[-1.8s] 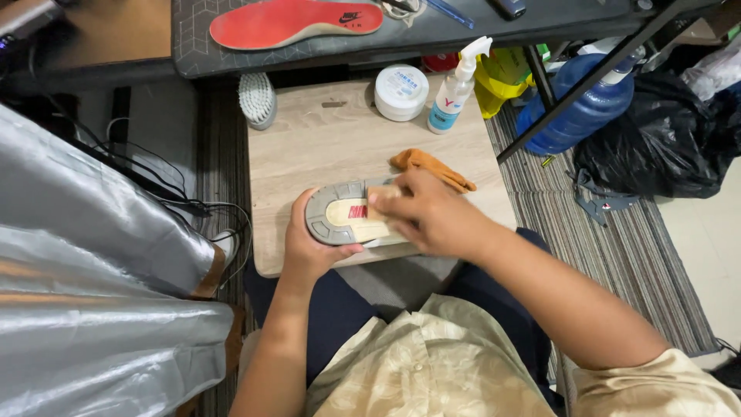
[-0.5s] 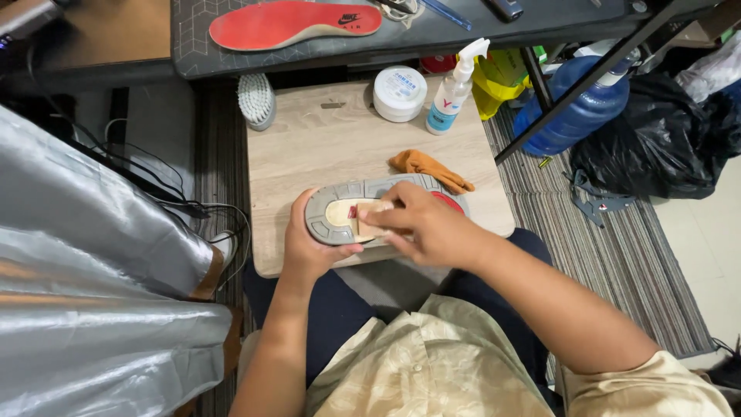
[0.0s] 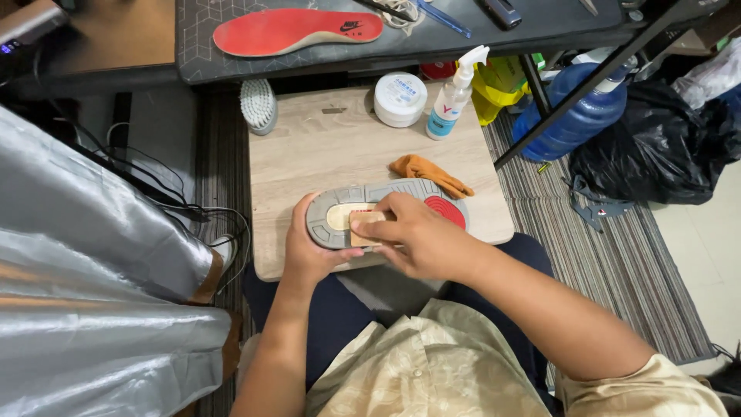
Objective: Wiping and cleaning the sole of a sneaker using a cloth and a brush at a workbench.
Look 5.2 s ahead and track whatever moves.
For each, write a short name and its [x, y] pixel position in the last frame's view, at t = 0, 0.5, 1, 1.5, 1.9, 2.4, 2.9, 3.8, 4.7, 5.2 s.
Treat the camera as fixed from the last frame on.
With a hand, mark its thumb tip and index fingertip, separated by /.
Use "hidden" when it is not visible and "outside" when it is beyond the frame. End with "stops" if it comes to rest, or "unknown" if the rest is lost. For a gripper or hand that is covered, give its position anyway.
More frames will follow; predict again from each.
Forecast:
wooden brush with yellow bristles: [369, 228] [366, 226] [362, 234] [360, 227] [365, 205] [368, 194] [374, 193] [369, 204] [362, 224] [365, 220]
right hand: [376, 250]/[363, 234] [372, 248]/[358, 229] [367, 255]/[353, 241] [363, 248]/[352, 231] [367, 227]/[357, 211] [372, 216]/[359, 199] [377, 217]/[366, 199] [373, 225]/[362, 210] [368, 244]/[356, 229] [372, 243]/[360, 227]

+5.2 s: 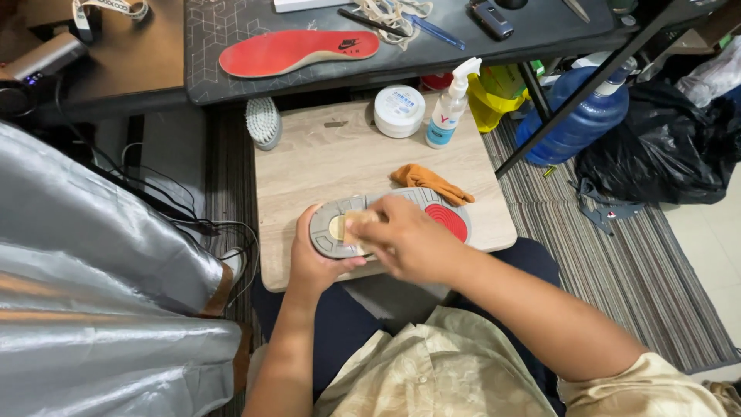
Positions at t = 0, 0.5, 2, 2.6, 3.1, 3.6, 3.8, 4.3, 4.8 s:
wooden brush with yellow bristles: [364, 228] [373, 220] [379, 230] [393, 207] [394, 216] [389, 206] [383, 245] [371, 222] [482, 214]
right hand: [371, 250]/[359, 235] [379, 240]/[365, 224] [387, 249]/[371, 233] [394, 228]/[383, 209] [396, 239]/[387, 224] [393, 226]/[381, 208] [388, 265]/[376, 251] [374, 246]/[361, 226] [499, 204]/[493, 187]

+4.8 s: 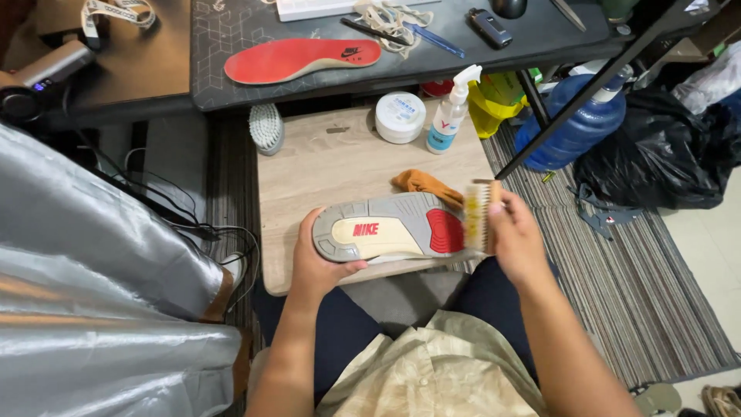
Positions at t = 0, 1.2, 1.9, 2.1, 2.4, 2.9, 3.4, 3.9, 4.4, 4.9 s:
orange cloth: [428, 186] [428, 186] [408, 165] [339, 216] [356, 228] [371, 247] [360, 245] [369, 246] [393, 222] [370, 229]
left hand: [372, 269]/[320, 209] [359, 284]/[312, 214] [362, 279]/[315, 211] [365, 278]/[320, 212] [358, 284]/[315, 213] [361, 279]/[317, 208] [366, 277]/[318, 209] [362, 283]/[319, 208] stops
right hand: [498, 207]/[492, 191] [471, 188]/[479, 183] [405, 177]/[414, 152] [341, 248]/[321, 225] [345, 265]/[323, 246] [369, 272]/[345, 260] [351, 271]/[329, 250] [364, 271]/[351, 249] [401, 233]/[385, 212] [364, 244]/[348, 230]

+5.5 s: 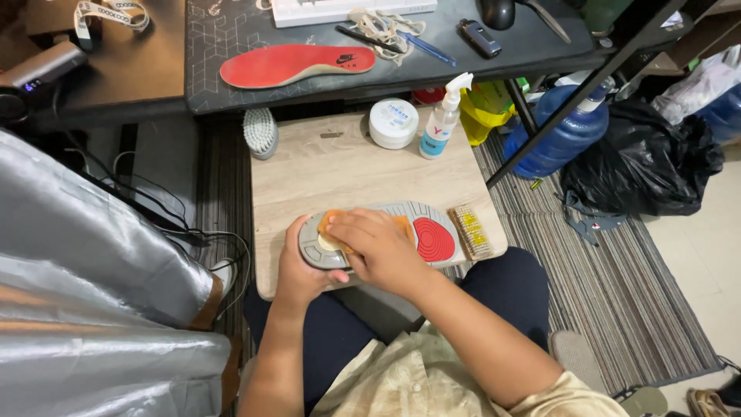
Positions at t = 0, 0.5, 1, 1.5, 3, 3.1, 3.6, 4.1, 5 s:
orange cloth: [361, 227] [370, 240] [375, 252] [376, 244] [382, 261] [385, 257] [368, 243] [375, 249] [372, 249]
right hand: [346, 246]/[325, 231] [358, 258]/[334, 248] [378, 265]/[355, 254] [366, 262]/[349, 248] [369, 281]/[359, 268] [380, 269]/[366, 257] [348, 267]/[336, 248] [374, 258]/[357, 243] [353, 272]/[342, 260]

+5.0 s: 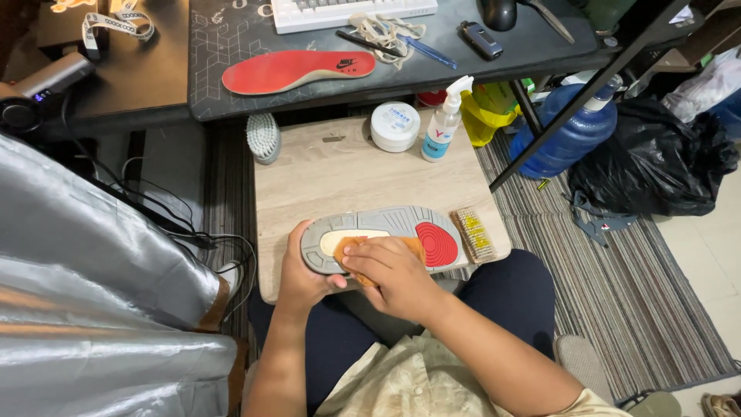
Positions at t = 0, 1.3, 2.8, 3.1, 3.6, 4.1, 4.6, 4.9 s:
orange cloth: [372, 251] [365, 245] [365, 226] [360, 249] [383, 248] [370, 245] [394, 229] [395, 224]
right hand: [352, 275]/[341, 262] [348, 261]/[337, 248] [361, 237]/[351, 221] [339, 265]/[329, 255] [372, 251]/[362, 240] [351, 256]/[346, 247] [374, 243]/[366, 238] [370, 236]/[362, 235]

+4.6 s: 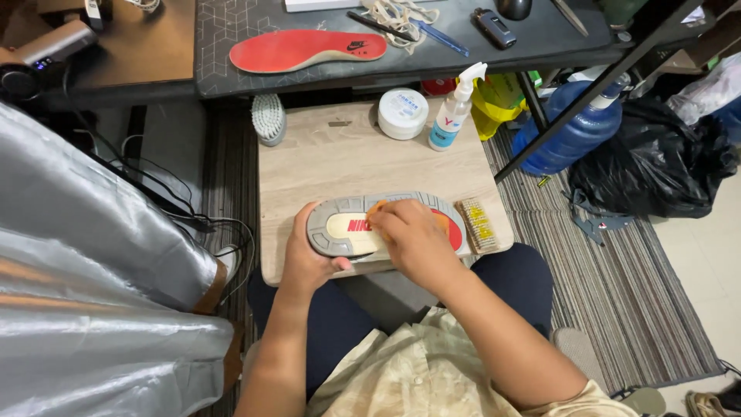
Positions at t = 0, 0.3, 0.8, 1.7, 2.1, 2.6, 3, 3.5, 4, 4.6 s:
orange cloth: [403, 217] [405, 212] [418, 219] [404, 217] [401, 217] [399, 218] [385, 230] [399, 225] [388, 238] [379, 227]
right hand: [383, 230]/[374, 225] [379, 223]/[371, 222] [377, 233]/[373, 234] [363, 222]/[364, 224] [357, 225]/[353, 222] [360, 224]/[350, 221] [356, 250]/[344, 246] [367, 226]/[362, 222] [364, 251]/[355, 244] [349, 233]/[343, 228]

